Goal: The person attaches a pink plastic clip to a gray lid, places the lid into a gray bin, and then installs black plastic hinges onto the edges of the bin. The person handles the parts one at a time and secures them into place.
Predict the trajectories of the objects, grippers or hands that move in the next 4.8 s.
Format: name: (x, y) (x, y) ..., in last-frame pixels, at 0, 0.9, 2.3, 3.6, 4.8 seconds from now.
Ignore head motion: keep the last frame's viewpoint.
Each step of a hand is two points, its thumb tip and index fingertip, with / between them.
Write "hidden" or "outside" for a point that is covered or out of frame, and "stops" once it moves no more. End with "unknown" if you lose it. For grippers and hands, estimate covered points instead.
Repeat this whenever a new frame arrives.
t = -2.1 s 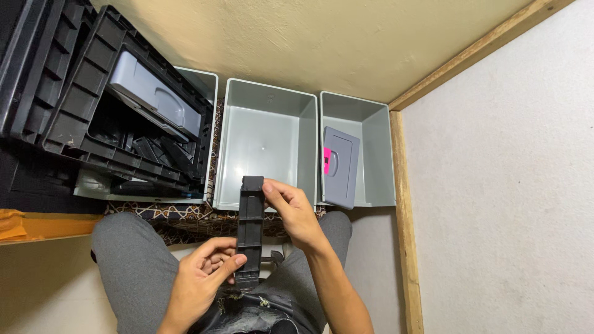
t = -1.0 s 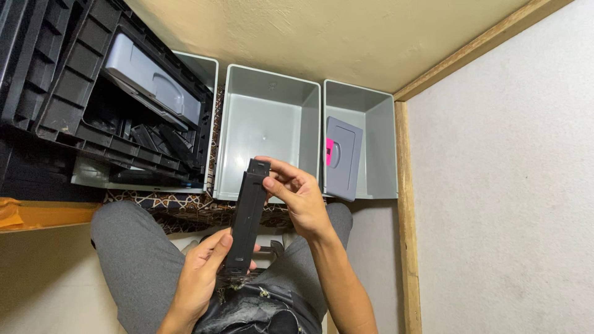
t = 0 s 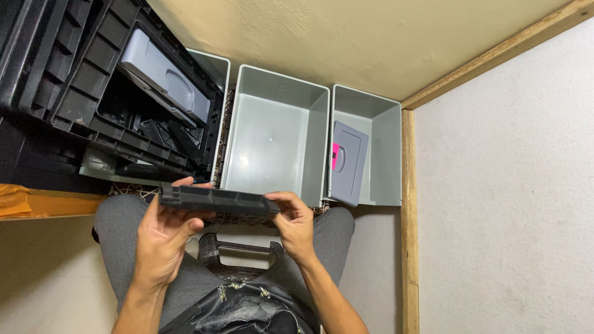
black ribbed plastic bar: (219, 201) (195, 168) (216, 174) (214, 176) (215, 179)
left hand: (203, 221)/(191, 183) (198, 184)/(190, 154) (215, 189)/(212, 161) (210, 186)/(209, 164) (211, 188)/(210, 166)
right hand: (267, 208)/(266, 198) (249, 193)/(249, 182) (216, 178)/(219, 157) (215, 178)/(217, 158) (216, 184)/(217, 164)

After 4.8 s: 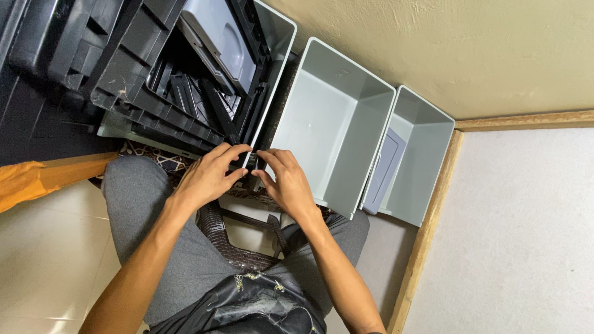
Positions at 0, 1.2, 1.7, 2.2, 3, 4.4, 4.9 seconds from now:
left hand: (243, 172)/(246, 146) (248, 176)/(254, 148) (252, 166)/(251, 149) (250, 166)/(244, 158) (256, 168)/(254, 153) (244, 188)/(238, 173) (242, 187)/(239, 177)
right hand: (254, 172)/(259, 150) (259, 182)/(268, 155) (245, 189)/(257, 158) (245, 188)/(258, 159) (243, 189)/(257, 160) (255, 173)/(262, 151) (257, 175)/(263, 155)

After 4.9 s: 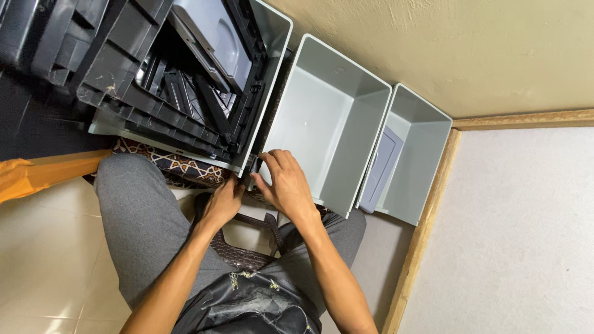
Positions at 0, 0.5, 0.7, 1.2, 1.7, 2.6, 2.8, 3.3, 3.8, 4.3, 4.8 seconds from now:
left hand: (241, 187)/(238, 177) (240, 188)/(237, 180) (238, 189)/(236, 180) (235, 187)/(235, 176) (244, 177)/(248, 161) (247, 170)/(244, 164) (245, 168)/(242, 161) (255, 182)/(245, 158) (250, 180)/(240, 157) (252, 182)/(243, 161) (252, 182)/(237, 156)
right hand: (256, 175)/(262, 155) (254, 173)/(264, 153) (255, 173)/(263, 153) (251, 174)/(261, 151) (254, 178)/(264, 150) (254, 181)/(265, 153) (275, 182)/(280, 164) (338, 212)/(349, 204) (334, 210)/(338, 202) (334, 209)/(337, 202) (336, 212)/(348, 202)

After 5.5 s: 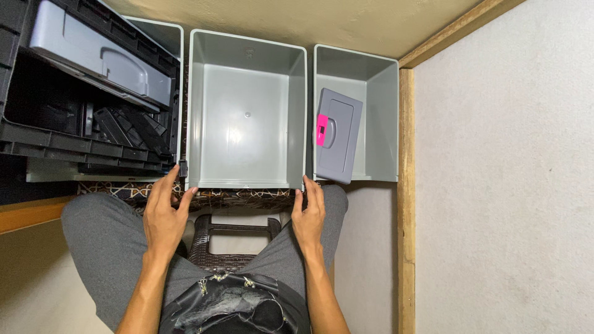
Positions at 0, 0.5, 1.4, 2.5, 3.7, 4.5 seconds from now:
black ribbed plastic bar: (183, 170) (183, 170) (183, 170) (183, 170) (191, 174) (193, 176)
black ribbed plastic bar: (146, 131) (146, 131) (146, 131) (146, 135) (246, 157) (227, 184)
left hand: (193, 192)/(176, 171) (192, 190)/(181, 172) (165, 182)/(154, 171) (154, 185)/(153, 179) (201, 188)/(188, 173) (200, 189)/(192, 176)
right hand: (299, 192)/(305, 177) (297, 191)/(304, 177) (243, 167)/(242, 154) (168, 164)/(168, 149) (236, 167)/(242, 158) (209, 176)/(204, 162)

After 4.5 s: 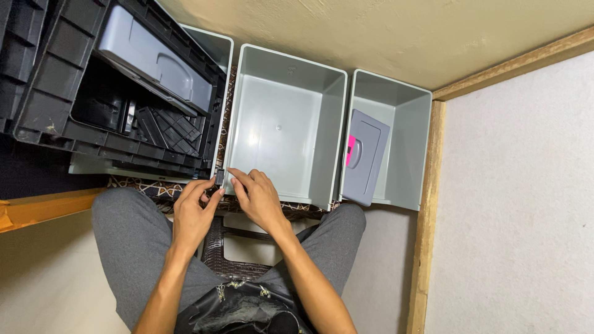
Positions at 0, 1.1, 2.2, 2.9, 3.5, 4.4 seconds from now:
black ribbed plastic bar: (218, 179) (228, 184) (229, 187) (229, 186) (229, 184) (225, 190)
black ribbed plastic bar: (247, 189) (244, 187) (237, 192) (234, 191) (231, 187) (229, 182)
left hand: (222, 192)/(215, 178) (228, 207)/(222, 196) (236, 208)/(229, 197) (233, 203)/(228, 195) (228, 201)/(227, 202) (225, 213)/(225, 200)
right hand: (234, 181)/(230, 166) (225, 183)/(239, 174) (222, 191)/(226, 169) (220, 190)/(227, 167) (220, 188)/(226, 163) (221, 187)/(223, 161)

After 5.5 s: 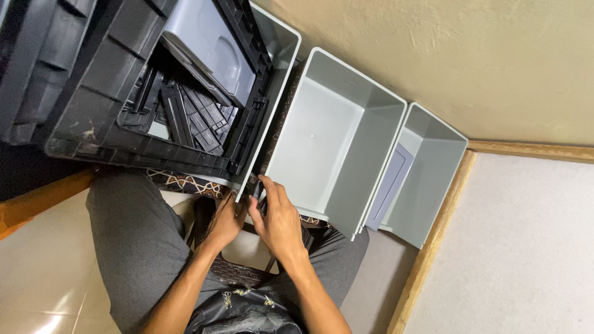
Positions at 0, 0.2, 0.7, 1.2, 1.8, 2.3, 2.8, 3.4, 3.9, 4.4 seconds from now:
black ribbed plastic bar: (263, 206) (263, 209) (267, 209) (267, 212) (271, 209) (268, 217) (265, 223) (275, 227) (267, 221) (260, 217)
left hand: (246, 204)/(243, 194) (247, 204)/(241, 193) (248, 203)/(244, 187) (249, 202)/(244, 187) (237, 213)/(243, 195) (253, 209)/(247, 191) (253, 210)/(245, 192) (247, 204)/(247, 181) (254, 202)/(259, 178) (256, 199)/(259, 176)
right hand: (252, 199)/(262, 176) (254, 202)/(264, 177) (258, 205)/(261, 179) (256, 207)/(259, 180) (248, 205)/(260, 178) (251, 215)/(266, 183) (250, 220)/(260, 191) (262, 223)/(266, 201) (250, 220)/(263, 190) (249, 213)/(264, 188)

